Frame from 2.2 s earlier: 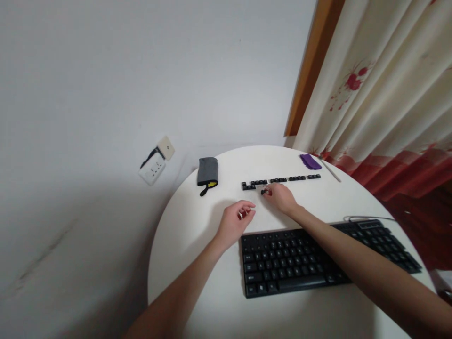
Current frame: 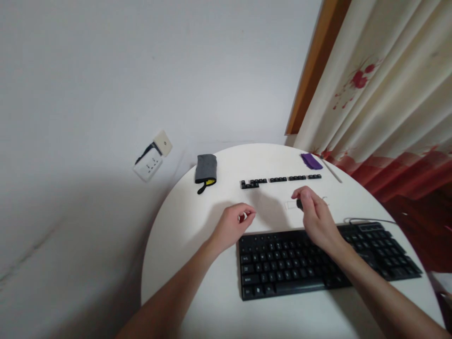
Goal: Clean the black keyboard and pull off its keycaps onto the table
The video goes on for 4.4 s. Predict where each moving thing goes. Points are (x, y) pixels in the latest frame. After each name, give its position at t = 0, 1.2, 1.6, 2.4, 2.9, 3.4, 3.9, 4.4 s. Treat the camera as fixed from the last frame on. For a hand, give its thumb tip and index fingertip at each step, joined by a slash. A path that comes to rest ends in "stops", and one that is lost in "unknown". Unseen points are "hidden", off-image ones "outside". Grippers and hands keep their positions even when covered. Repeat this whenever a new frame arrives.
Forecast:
wire keycap puller with black handle: (300, 203) (283, 248) (281, 243) (289, 231) (289, 235) (289, 235) (293, 228) (295, 237)
black keycap: (264, 247) (264, 247) (264, 247) (271, 231) (268, 232) (266, 231) (262, 222) (266, 227)
left hand: (254, 215)/(257, 216) (259, 224)/(265, 227) (260, 224)/(264, 227) (263, 224)/(268, 219) (269, 237)/(271, 227) (270, 237)/(272, 228) (266, 224)/(268, 222) (267, 231)/(268, 225)
right hand: (304, 192)/(293, 201) (274, 240)/(276, 252) (280, 233)/(281, 250) (291, 225)/(283, 230) (285, 233)/(275, 235) (283, 233)/(274, 234) (297, 224)/(283, 225) (286, 234)/(277, 228)

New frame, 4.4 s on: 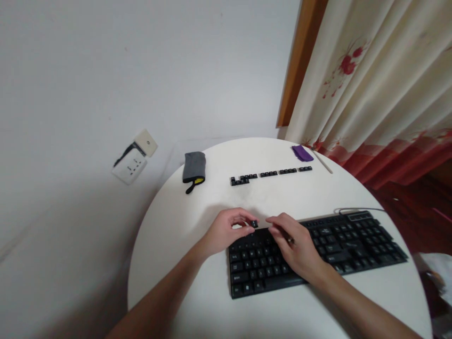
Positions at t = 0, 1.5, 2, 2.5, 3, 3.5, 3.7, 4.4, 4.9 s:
wire keycap puller with black handle: (282, 233) hidden hidden hidden hidden (282, 173) (299, 200) (285, 234) (280, 237)
black keycap: (254, 224) (255, 185) (252, 182) stops
left hand: (255, 228)/(257, 222) (247, 216)/(251, 222) (247, 217)/(251, 223) (248, 218)/(252, 225) (249, 219)/(252, 225) (248, 219)/(251, 225) (249, 220)/(252, 226) stops
right hand: (274, 230)/(265, 224) (257, 187)/(260, 188) (255, 184)/(258, 187) (255, 183)/(257, 185) (255, 183)/(257, 185) (276, 168)/(269, 178) (305, 190)/(289, 194) (278, 225)/(277, 238) (273, 232)/(275, 245)

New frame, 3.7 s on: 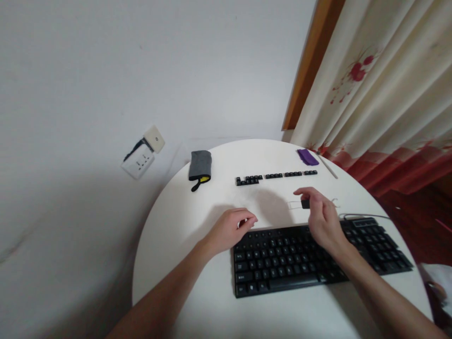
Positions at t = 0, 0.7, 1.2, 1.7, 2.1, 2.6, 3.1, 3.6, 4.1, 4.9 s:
wire keycap puller with black handle: (306, 202) (290, 236) (285, 239) (286, 235) (289, 233) (287, 234) (287, 235) (284, 236) (287, 233) (286, 244)
black keycap: (266, 244) (266, 244) (266, 244) (270, 243) (272, 237) (265, 230) (264, 232) (263, 231) (258, 225) (268, 233)
left hand: (254, 220)/(257, 227) (256, 222)/(258, 228) (257, 221)/(258, 229) (256, 222)/(259, 229) (257, 222)/(259, 228) (262, 230)/(267, 223) (261, 232)/(264, 231) (262, 234)/(264, 230) (259, 227)/(265, 217) (265, 234)/(268, 231)
right hand: (313, 193)/(295, 196) (284, 227)/(282, 240) (278, 234)/(280, 247) (281, 225)/(280, 240) (286, 221)/(282, 234) (280, 233)/(272, 230) (279, 235)/(270, 236) (277, 238)/(268, 235) (280, 231)/(273, 230) (275, 242)/(270, 234)

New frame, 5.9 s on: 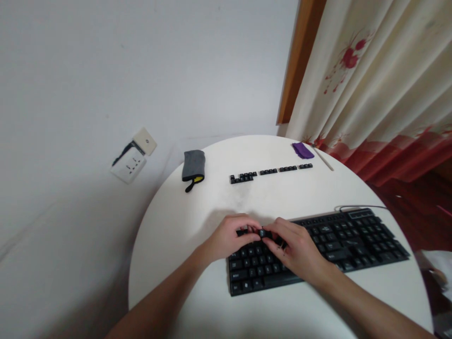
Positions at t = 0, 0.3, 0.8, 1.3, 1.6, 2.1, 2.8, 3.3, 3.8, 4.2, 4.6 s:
wire keycap puller with black handle: (279, 241) (279, 239) hidden hidden hidden hidden (292, 183) (296, 224) (292, 228) (292, 232) (286, 235)
black keycap: (262, 233) (261, 232) (260, 179) (258, 181) (257, 180) stops
left hand: (258, 237)/(262, 232) (258, 236)/(261, 231) (243, 214)/(249, 213) (242, 214)/(248, 215) (242, 216)/(249, 219) (241, 216)/(249, 217) (242, 217)/(250, 217) stops
right hand: (268, 240)/(263, 233) (267, 238)/(264, 235) (261, 182)/(265, 184) (260, 184)/(264, 185) (261, 183)/(264, 185) (259, 181)/(261, 182) (293, 170)/(283, 178) (290, 211)/(291, 224) (282, 222)/(282, 233) (281, 226)/(283, 240) (275, 230)/(282, 245)

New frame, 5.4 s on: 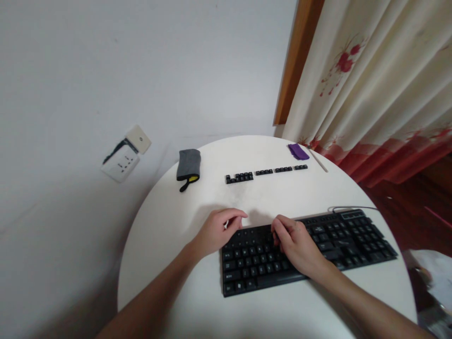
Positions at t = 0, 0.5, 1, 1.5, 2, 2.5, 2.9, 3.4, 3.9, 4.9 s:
wire keycap puller with black handle: (280, 233) (282, 229) (276, 228) (275, 232) (274, 232) (275, 230) (275, 232) (275, 232) (287, 228) (273, 242)
black keycap: (265, 241) (266, 236) (253, 225) (252, 230) (251, 230) (251, 227) (251, 226) (252, 225) (249, 221) (254, 234)
left hand: (239, 219)/(247, 219) (240, 219)/(247, 219) (248, 230)/(254, 217) (248, 232)/(252, 228) (248, 233)/(252, 228) (248, 229)/(253, 226) (247, 228)/(254, 224) (248, 230)/(253, 224) (246, 224)/(252, 220) (253, 242)/(253, 231)
right hand: (274, 221)/(273, 237) (276, 217)/(274, 232) (272, 227)/(265, 225) (269, 234)/(261, 233) (267, 234)/(259, 233) (268, 231)/(261, 227) (268, 234)/(261, 229) (267, 234)/(259, 230) (286, 221)/(278, 232) (260, 242)/(256, 237)

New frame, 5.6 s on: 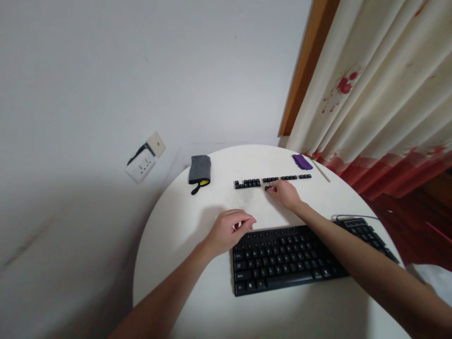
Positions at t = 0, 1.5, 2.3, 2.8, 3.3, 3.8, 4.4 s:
wire keycap puller with black handle: hidden hidden (312, 203) (304, 229) (296, 231) stops
right hand: (269, 190)/(272, 193) (265, 186)/(267, 189) (314, 189)/(301, 199) (295, 218)/(298, 233) (288, 224)/(292, 239) (286, 226)/(288, 238) (289, 224)/(291, 234)

